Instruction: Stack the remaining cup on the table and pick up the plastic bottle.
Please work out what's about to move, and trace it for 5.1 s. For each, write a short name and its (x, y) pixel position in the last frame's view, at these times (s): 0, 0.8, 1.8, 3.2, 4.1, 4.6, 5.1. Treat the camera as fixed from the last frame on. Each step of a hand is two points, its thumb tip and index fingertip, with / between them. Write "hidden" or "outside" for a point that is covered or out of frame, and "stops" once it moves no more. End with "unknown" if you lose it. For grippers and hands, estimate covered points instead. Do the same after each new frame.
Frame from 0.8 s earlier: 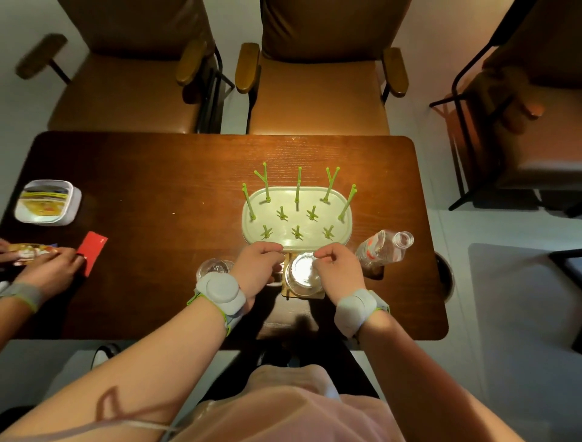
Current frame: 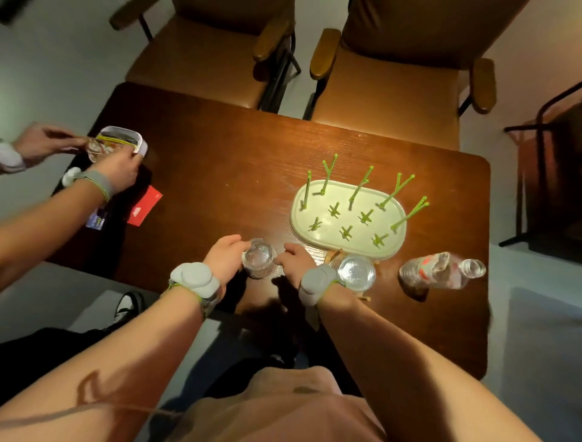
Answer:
clear plastic cup: (259, 258) (270, 256) (351, 230) (365, 279) (364, 273) (359, 275) (356, 275)
left hand: (249, 241)/(241, 234) (267, 242)/(253, 237) (334, 232)/(335, 209) (350, 295)/(358, 265) (351, 286)/(350, 257) (349, 289)/(352, 263) (350, 294)/(354, 262)
right hand: (276, 256)/(281, 244) (273, 264)/(271, 251) (365, 259)/(374, 220) (380, 312)/(382, 278) (382, 298)/(386, 270) (373, 298)/(378, 265) (371, 299)/(374, 266)

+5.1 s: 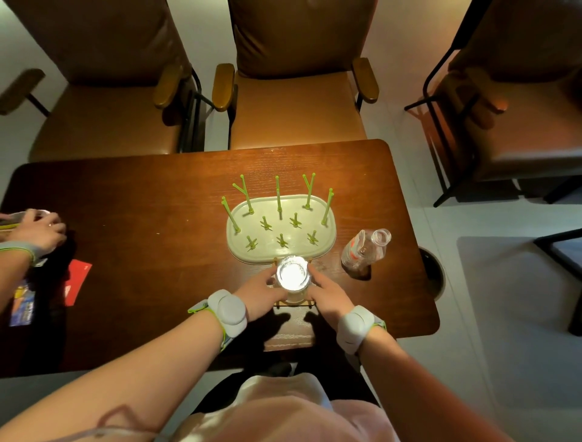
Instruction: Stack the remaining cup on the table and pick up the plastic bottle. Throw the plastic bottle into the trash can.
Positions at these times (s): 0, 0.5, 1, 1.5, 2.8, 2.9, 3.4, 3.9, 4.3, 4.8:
clear plastic bottle with red label: (363, 251) (363, 251) (363, 251) (363, 251) (376, 247) (377, 247) (431, 221) (493, 245) (486, 263) (446, 270)
left hand: (287, 296)/(286, 265) (291, 297)/(283, 266) (286, 296)/(273, 264) (281, 289)/(285, 285) (392, 258)/(360, 239) (395, 255)/(365, 237) (447, 229)/(425, 210) (500, 256)/(488, 238) (500, 278)/(478, 263) (456, 280)/(451, 277)
right hand: (307, 294)/(305, 263) (308, 288)/(297, 267) (297, 286)/(293, 264) (325, 285)/(321, 292) (402, 266)/(392, 237) (397, 265)/(389, 235) (439, 222)/(429, 205) (498, 246)/(491, 234) (490, 269)/(495, 258) (450, 278)/(447, 275)

